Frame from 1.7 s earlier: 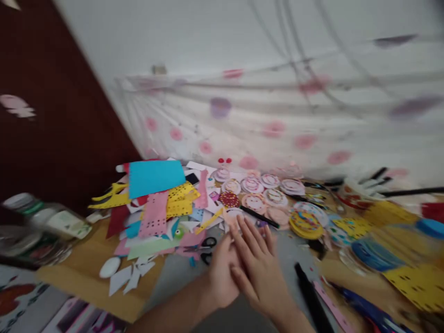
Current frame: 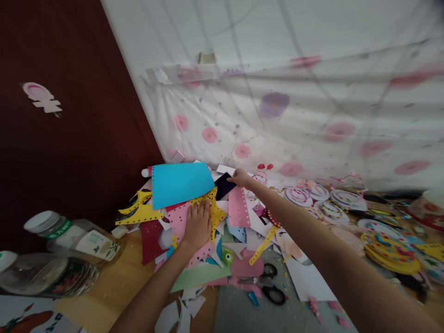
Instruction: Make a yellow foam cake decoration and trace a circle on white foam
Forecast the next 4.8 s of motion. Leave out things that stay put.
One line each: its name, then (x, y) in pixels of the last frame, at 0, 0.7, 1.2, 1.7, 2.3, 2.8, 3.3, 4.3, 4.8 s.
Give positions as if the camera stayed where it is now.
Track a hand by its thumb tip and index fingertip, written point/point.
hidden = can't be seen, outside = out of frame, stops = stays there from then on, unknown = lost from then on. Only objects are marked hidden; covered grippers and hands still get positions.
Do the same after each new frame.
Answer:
smartphone: (224, 185) (206, 189) (198, 195) (196, 206) stops
large blue foam sheet: (180, 183) (180, 183) (180, 183) (178, 183) (177, 183) (178, 182) (178, 180) (180, 182) (187, 190)
folded yellow perforated foam sheet: (212, 210) (218, 225) stops
left hand: (210, 218)/(209, 201) (211, 204)/(200, 188) (208, 196)/(193, 193) (184, 195)/(182, 186) (184, 197)/(183, 187) (184, 197)/(183, 187) (184, 197)/(183, 187) (184, 187)/(184, 176) (304, 327)/(353, 316)
right hand: (228, 168)/(230, 166) (209, 177)/(210, 177) (207, 187)/(206, 184) (198, 205)/(204, 197) (191, 220)/(207, 196) (191, 218)/(205, 196) (230, 186)/(229, 190) (297, 246)/(321, 261) unknown

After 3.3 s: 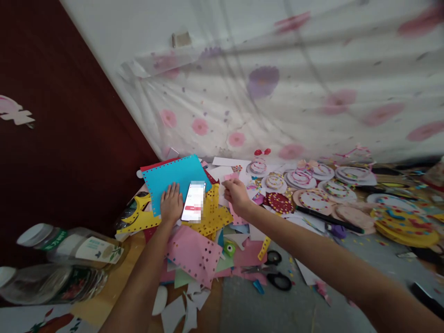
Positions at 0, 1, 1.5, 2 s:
large blue foam sheet: (173, 179) (174, 180) (178, 188) (178, 188)
left hand: (181, 194)/(179, 185) (179, 185)/(178, 173) (309, 315)/(360, 302) (297, 240)/(309, 227)
right hand: (224, 178)/(224, 182) (297, 232)/(324, 246) unknown

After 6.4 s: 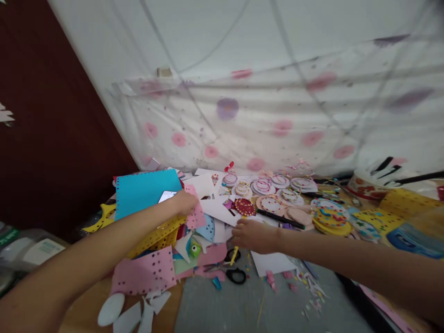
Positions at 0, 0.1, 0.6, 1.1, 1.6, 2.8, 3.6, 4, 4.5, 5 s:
bright pink foam cake decoration: hidden hidden hidden (230, 213) (230, 213) (220, 198) (247, 187) (263, 153) (249, 163) (249, 173)
pink perforated foam strip: (194, 207) (199, 203) (199, 198) (189, 195) hidden (213, 207) stops
narrow yellow perforated foam strip: (234, 254) (245, 245) (277, 215) (274, 218) (274, 252) stops
bunch of white foam scraps: (207, 183) (207, 183) (207, 183) (206, 186) (196, 188) hidden (198, 179) (199, 179) (197, 179) (190, 180)
right hand: (244, 245)/(240, 247) (247, 234)/(249, 236) (305, 234)/(296, 234) (270, 243)/(271, 238) (247, 232)/(242, 226) (230, 206)/(226, 205) (263, 198)/(253, 194) (274, 163)/(269, 158) (247, 171)/(247, 165) (254, 180)/(254, 175)

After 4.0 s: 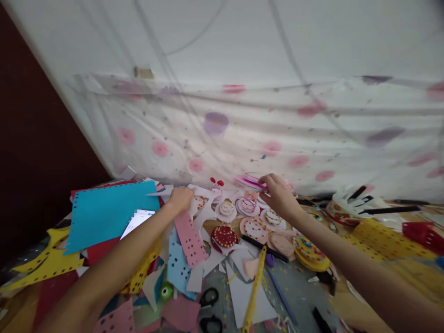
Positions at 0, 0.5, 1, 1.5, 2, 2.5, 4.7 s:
bright pink foam cake decoration: (251, 182) (236, 184) (235, 194) stops
bunch of white foam scraps: (182, 194) (179, 194) (172, 195) (173, 196) (169, 194) (166, 194) (179, 199)
left hand: (195, 199)/(195, 192) (216, 206)/(215, 198) (203, 201)/(203, 197) (203, 206)/(199, 197) (192, 195)/(194, 189) (194, 197)/(203, 190) (194, 192)/(197, 180)
right hand: (262, 190)/(258, 185) (233, 190)/(234, 184) (240, 201)/(240, 194) (234, 198)/(236, 192) (204, 196)/(205, 194) (199, 192)/(201, 191) (224, 187)/(226, 184)

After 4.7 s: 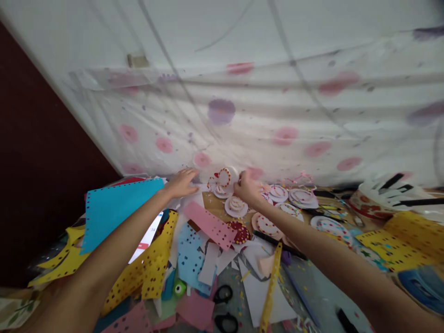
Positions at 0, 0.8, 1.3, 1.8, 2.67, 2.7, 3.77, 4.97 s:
white foam cake with red and orange dots: (223, 180) (255, 197) (297, 200) (338, 203) stops
pink perforated foam strip: (210, 225) (210, 225) (210, 225) (210, 225) (200, 210) (198, 206) (211, 257) (211, 257)
wide pink perforated foam sheet: (128, 320) (128, 320) (128, 320) (128, 320) (128, 320) (128, 320) (128, 320) outside
left hand: (201, 188)/(203, 176) (221, 199)/(225, 194) unknown
right hand: (232, 182)/(235, 178) (280, 212)/(286, 214) unknown

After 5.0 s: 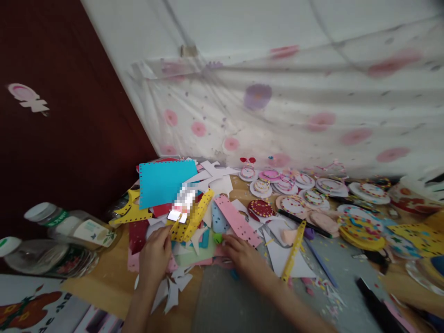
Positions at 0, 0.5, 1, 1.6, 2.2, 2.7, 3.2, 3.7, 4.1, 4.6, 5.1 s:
large blue foam sheet: (164, 181) (164, 181) (164, 181) (164, 181) (164, 181) (162, 172) (166, 179) (163, 182) stops
wide yellow perforated foam strip: (179, 230) (179, 230) (178, 214) (148, 201) (131, 147) (149, 198) stops
wide pink perforated foam sheet: (139, 259) (161, 266) (161, 266) (161, 266) (161, 266) (161, 266) (161, 266) (161, 266) (161, 266) (161, 266) (164, 262)
narrow yellow perforated foam strip: (293, 251) (300, 239) (311, 240) (311, 241) (340, 257) stops
white foam piece with curved cutout: (288, 260) (288, 260) (288, 260) (288, 260) (288, 260) (286, 261) (312, 273) outside outside (304, 291) (258, 239)
left hand: (170, 235)/(176, 228) (212, 256)/(214, 231) (187, 205)/(184, 194) (143, 175)/(149, 171) (125, 124)/(124, 116) (190, 184)/(192, 175) (182, 173)/(185, 166) outside outside (169, 329)/(174, 310) (171, 273)/(172, 247)
right hand: (232, 256)/(219, 250) (284, 278)/(275, 264) (314, 284)/(306, 275) (323, 286)/(313, 274) (312, 278)/(316, 269) (287, 265)/(307, 258) (323, 276)/(320, 279) outside/(344, 320) outside (320, 295)/(316, 277) (220, 267)/(216, 255)

